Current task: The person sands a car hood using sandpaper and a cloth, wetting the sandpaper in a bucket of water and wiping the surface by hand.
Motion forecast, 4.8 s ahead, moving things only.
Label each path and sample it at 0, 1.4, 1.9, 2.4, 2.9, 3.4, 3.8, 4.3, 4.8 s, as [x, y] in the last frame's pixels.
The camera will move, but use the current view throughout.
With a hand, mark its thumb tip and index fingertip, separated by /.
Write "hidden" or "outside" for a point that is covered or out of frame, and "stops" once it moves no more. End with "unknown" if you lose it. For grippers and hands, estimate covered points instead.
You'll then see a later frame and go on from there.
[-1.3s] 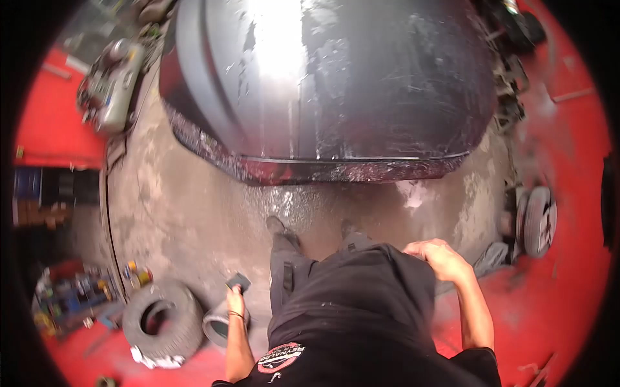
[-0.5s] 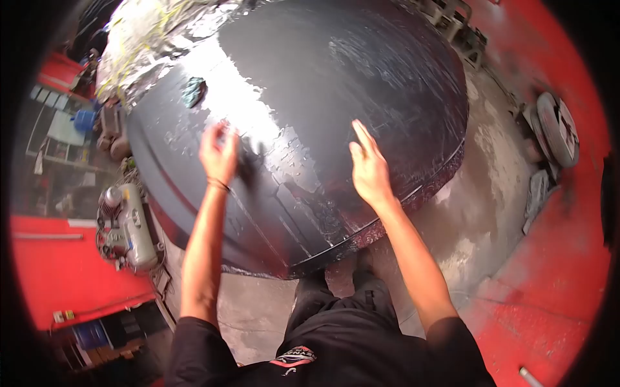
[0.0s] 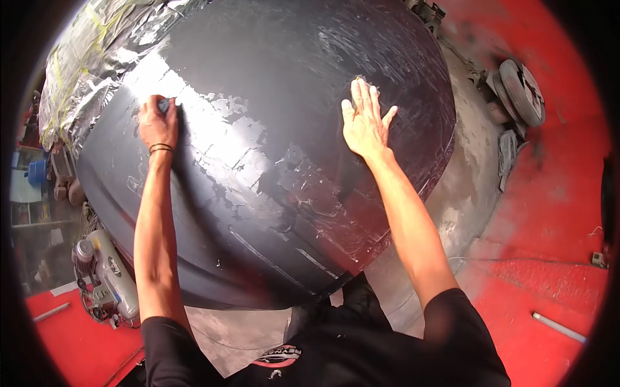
gray sandpaper block: [360, 92] hidden hidden [370, 110] [371, 105] [407, 121] [392, 147] [405, 155] [420, 151]
teal cloth: [162, 105] [216, 105] [217, 105] [219, 107] [218, 106] [218, 106] [217, 106] [213, 105] [219, 108]
left hand: [173, 99]/[162, 98] [224, 109]/[213, 93] [224, 109]/[215, 93] [224, 110]/[215, 93] [224, 110]/[215, 94] [224, 109]/[214, 93] [224, 109]/[214, 95] [221, 108]/[211, 94] [229, 111]/[215, 97]
right hand: [345, 103]/[355, 83] [289, 124]/[283, 99] [322, 130]/[322, 104] [360, 128]/[363, 105] [359, 115]/[363, 94] [399, 123]/[406, 108] [381, 160]/[387, 137] [393, 162]/[401, 142] [413, 153]/[421, 137]

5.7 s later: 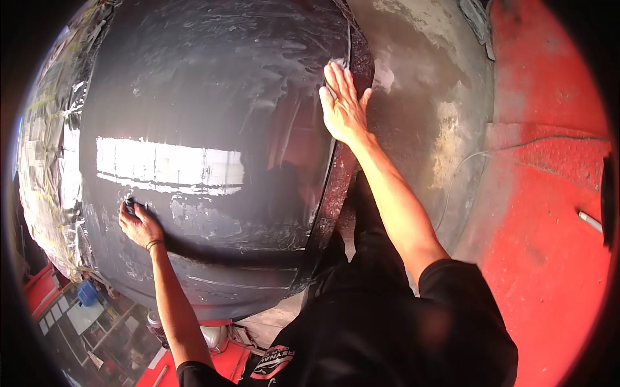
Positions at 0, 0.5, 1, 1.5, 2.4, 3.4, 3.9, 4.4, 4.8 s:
gray sandpaper block: [333, 81] [331, 60] [336, 52] [310, 207] [257, 202] [189, 153] [181, 186] [153, 142] [153, 105]
teal cloth: [130, 206] [130, 208] [128, 207] [128, 199] [151, 323] [130, 212] [128, 213] stops
left hand: [135, 205]/[122, 202] [135, 205]/[122, 203] [135, 203]/[122, 203] [135, 198]/[117, 198] outside [139, 206]/[121, 213] stops
right hand: [321, 99]/[328, 75] [320, 69]/[326, 47] [323, 52]/[332, 36] [294, 226]/[299, 198] [254, 222]/[246, 196] [191, 174]/[180, 152] [194, 210]/[174, 199] [162, 152]/[145, 145] [158, 115]/[146, 103]

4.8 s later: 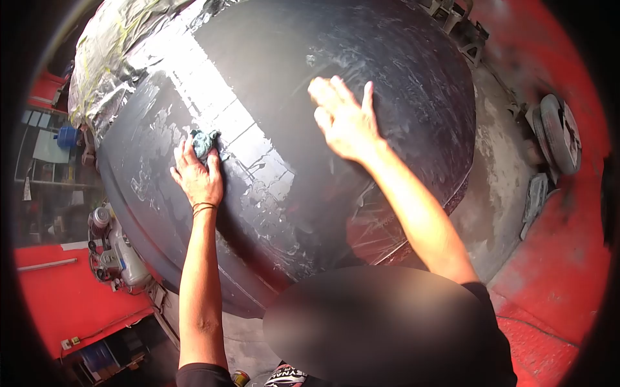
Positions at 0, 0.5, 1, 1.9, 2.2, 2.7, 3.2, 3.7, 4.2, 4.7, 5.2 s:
gray sandpaper block: [325, 93] hidden hidden hidden [413, 38] [407, 61] [398, 93] [360, 117] [336, 131] [336, 166] [338, 222]
teal cloth: [203, 142] [203, 142] [203, 143] [229, 187] [231, 187] [230, 189] [233, 189] [236, 190] [257, 199] [252, 202] [247, 197]
left hand: [214, 151]/[190, 137] [213, 152]/[190, 137] [211, 152]/[189, 139] [232, 200]/[205, 205] [231, 198]/[206, 203] [230, 197]/[203, 204] [233, 194]/[207, 200] [236, 193]/[209, 198] [246, 196]/[234, 183] stops
right hand: [322, 107]/[319, 83] [378, 74]/[382, 56] [383, 100]/[386, 76] [433, 94]/[420, 75] [411, 47]/[403, 31] [428, 65]/[422, 47] [404, 114]/[389, 93] [375, 138]/[356, 124] [347, 153]/[325, 138] [352, 186]/[329, 172] [352, 233]/[327, 228]

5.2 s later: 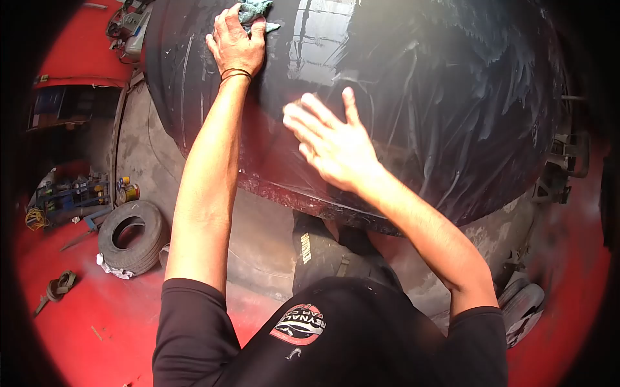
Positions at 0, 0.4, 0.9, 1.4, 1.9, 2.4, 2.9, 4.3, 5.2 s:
gray sandpaper block: [305, 118] [293, 87] [411, 26] [477, 33] [521, 100] [515, 88] [450, 12] [435, 311] [464, 273]
teal cloth: [255, 12] [228, 29] [246, 10] [251, 5] [256, 5] [255, 5] [257, 4] [249, 16] [249, 16]
left hand: [261, 18]/[258, 3] [238, 18]/[246, 9] [261, 21]/[237, 5] [260, 20]/[235, 4] [255, 19]/[232, 6] [256, 21]/[229, 7] [258, 19]/[232, 6] [484, 148]/[482, 119] [297, 35]/[256, 12]
right hand: [306, 140]/[292, 112] [292, 115]/[279, 86] [401, 42]/[406, 17] [459, 30]/[470, 17] [509, 90]/[524, 81] [502, 79]/[516, 70] [439, 21]/[440, 3] [442, 314]/[439, 308] [469, 278]/[469, 264]

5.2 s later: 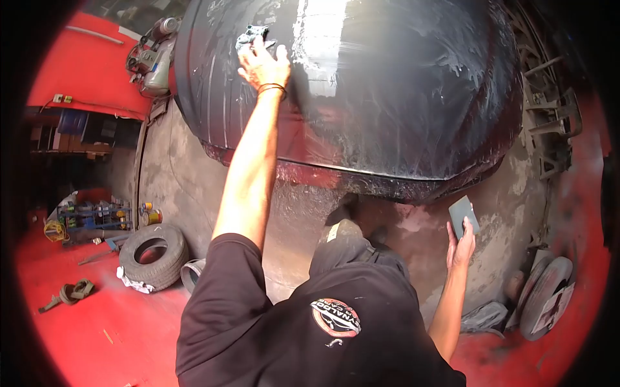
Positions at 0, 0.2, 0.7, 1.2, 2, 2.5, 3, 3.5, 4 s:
gray sandpaper block: [463, 217] [461, 195] [399, 120] [321, 58] [352, 67] [368, 106] [368, 130] [362, 149] [381, 161]
teal cloth: [253, 39] [259, 34] [297, 22] [287, 20] [271, 18] [291, 33] [348, 48] stops
left hand: [284, 48]/[258, 37] [278, 36]/[249, 21] [306, 23]/[307, 15] [340, 21]/[335, 21] [277, 26]/[280, 15] [293, 38]/[301, 26] [351, 53]/[361, 42] stops
right hand: [468, 219]/[467, 209] [464, 197]/[468, 186] [379, 103]/[395, 83] [302, 67]/[319, 51] [336, 64]/[362, 61] [355, 95]/[382, 100] [352, 122]/[377, 127] [344, 139]/[369, 146] [364, 153]/[388, 156]

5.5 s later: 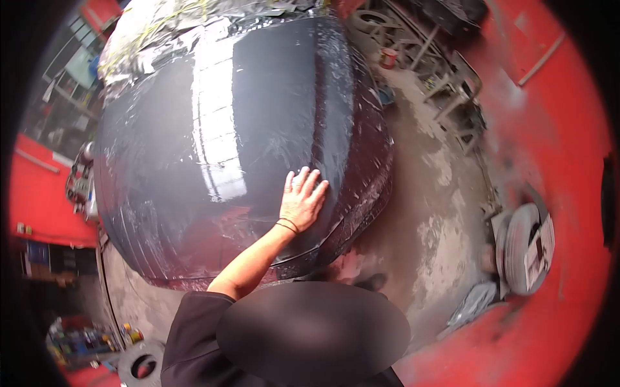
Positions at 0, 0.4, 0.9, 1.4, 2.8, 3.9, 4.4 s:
gray sandpaper block: hidden hidden [463, 145] [402, 71] [354, 15] outside hidden
teal cloth: hidden [333, 164] [330, 163] [319, 145] [271, 13] hidden outside
dark sandpaper piece: hidden hidden [270, 13] [270, 13] [270, 13] [238, 11] outside
left hand: [323, 198]/[327, 182] [345, 171]/[338, 154] [333, 161]/[315, 152] [316, 139]/[300, 141] [271, 6]/[265, 12] [244, 12]/[237, 17] outside
right hand: [383, 341]/[383, 343] [441, 269]/[437, 272] [463, 146]/[462, 150] [406, 71]/[396, 71] [358, 11]/[353, 14] outside outside

